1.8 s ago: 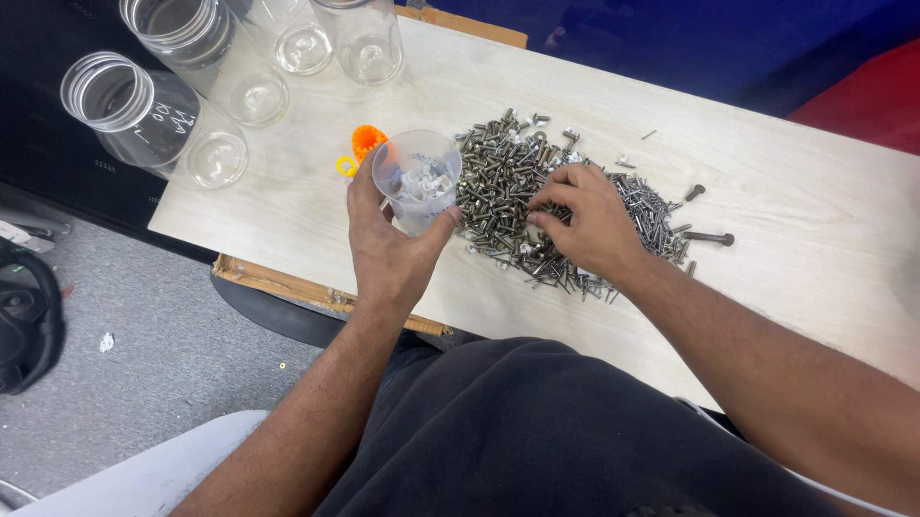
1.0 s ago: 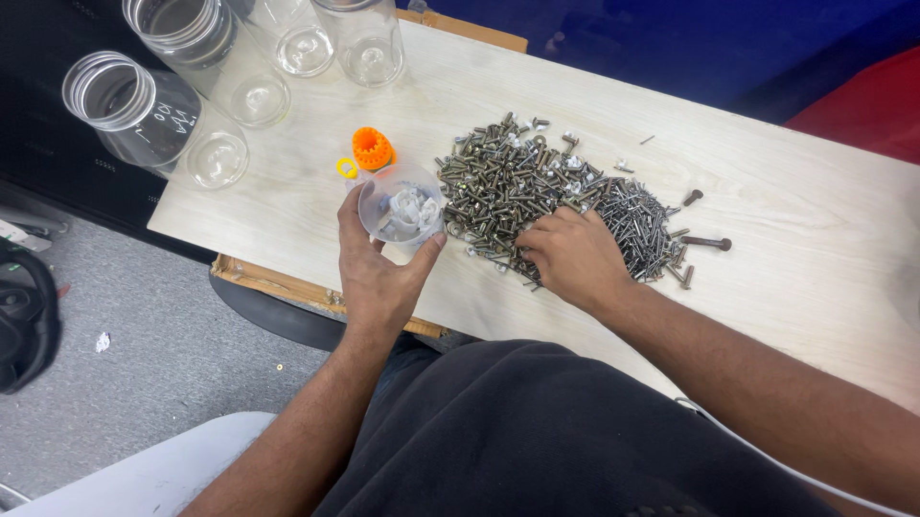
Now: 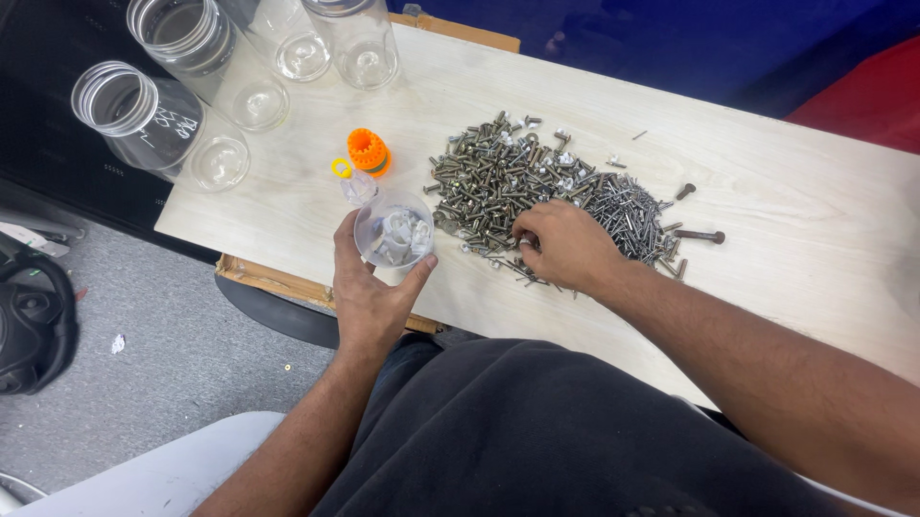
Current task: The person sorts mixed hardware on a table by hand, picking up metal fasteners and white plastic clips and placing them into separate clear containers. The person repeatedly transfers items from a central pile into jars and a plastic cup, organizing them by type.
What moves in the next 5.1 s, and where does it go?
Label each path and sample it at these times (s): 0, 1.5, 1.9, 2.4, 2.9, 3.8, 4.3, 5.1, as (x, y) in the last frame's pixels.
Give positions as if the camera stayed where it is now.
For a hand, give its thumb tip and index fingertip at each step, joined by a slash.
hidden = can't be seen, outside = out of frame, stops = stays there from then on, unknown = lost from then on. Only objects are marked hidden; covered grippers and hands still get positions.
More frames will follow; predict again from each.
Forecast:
small white plastic clip: hidden hidden hidden hidden hidden (475, 253) (409, 228) hidden
left hand: (433, 260)/(361, 210) (441, 285)/(394, 201) (415, 275)/(358, 199) (419, 271)/(364, 198) (419, 274)/(363, 199) (418, 276)/(363, 202) (414, 274)/(361, 198) (415, 265)/(360, 192)
right hand: (526, 247)/(525, 242) (443, 238)/(430, 218) (547, 228)/(543, 218) (480, 255)/(487, 249) (477, 238)/(485, 234) (469, 262)/(482, 252) (407, 240)/(414, 229) (534, 282)/(539, 269)

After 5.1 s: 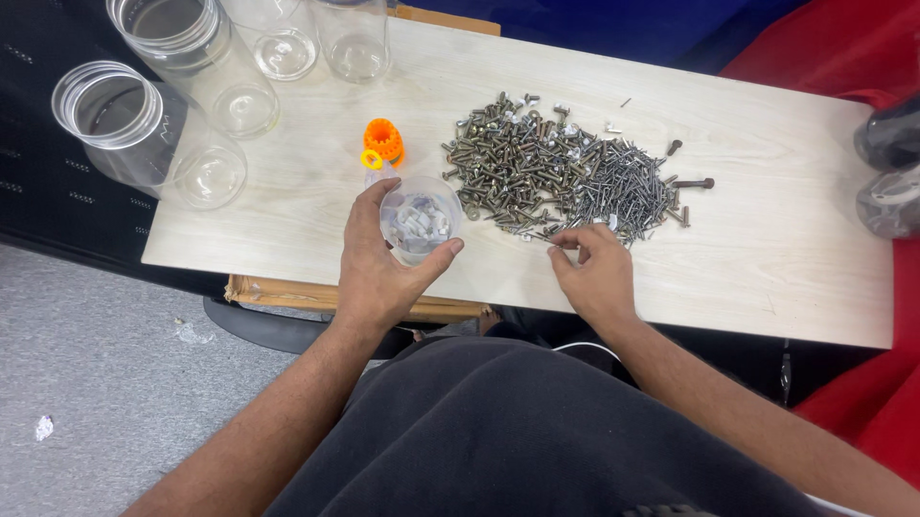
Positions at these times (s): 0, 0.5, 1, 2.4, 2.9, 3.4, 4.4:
clear plastic cup of white clips: (420, 220) (423, 221) (421, 223) (435, 219) (440, 219) (436, 218) (454, 217)
large white U-shaped clip: (608, 221) (608, 221) (608, 221) (613, 219) (464, 212) hidden hidden
left hand: (456, 247)/(390, 179) (458, 248)/(390, 181) (456, 249)/(388, 182) (468, 248)/(407, 176) (472, 248)/(415, 178) (466, 248)/(414, 175) (489, 235)/(449, 170)
right hand: (553, 256)/(555, 244) (533, 242)/(533, 238) (507, 256)/(507, 249) (602, 223)/(616, 221) (462, 228)/(452, 205) (455, 237)/(443, 213) (488, 215)/(506, 157)

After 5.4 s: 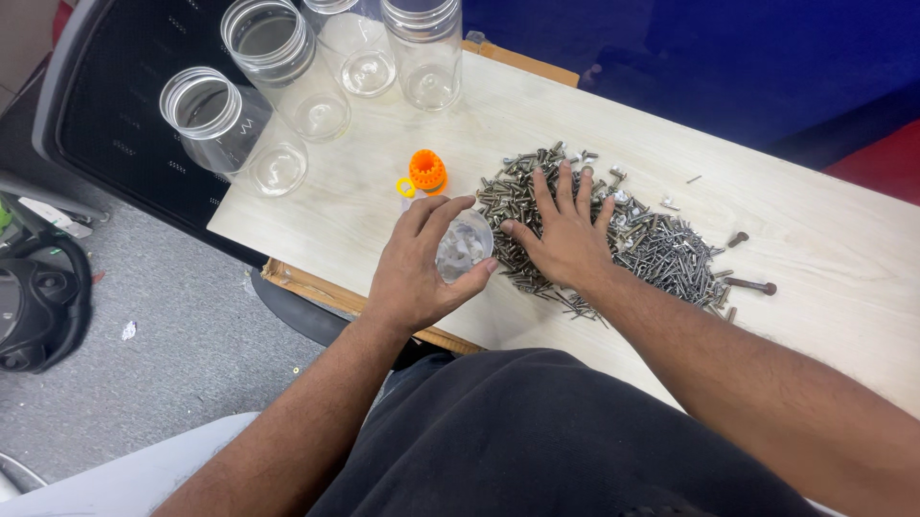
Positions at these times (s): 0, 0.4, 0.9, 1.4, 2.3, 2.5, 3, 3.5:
small white plastic clip: hidden hidden hidden hidden (615, 187) (593, 179) hidden hidden
right hand: (504, 226)/(537, 172) (512, 230)/(541, 176) (616, 167)/(619, 159) (624, 188)/(631, 179) (610, 197)/(607, 187) (593, 185)/(591, 174) (470, 239)/(458, 225) (584, 206)/(582, 190)

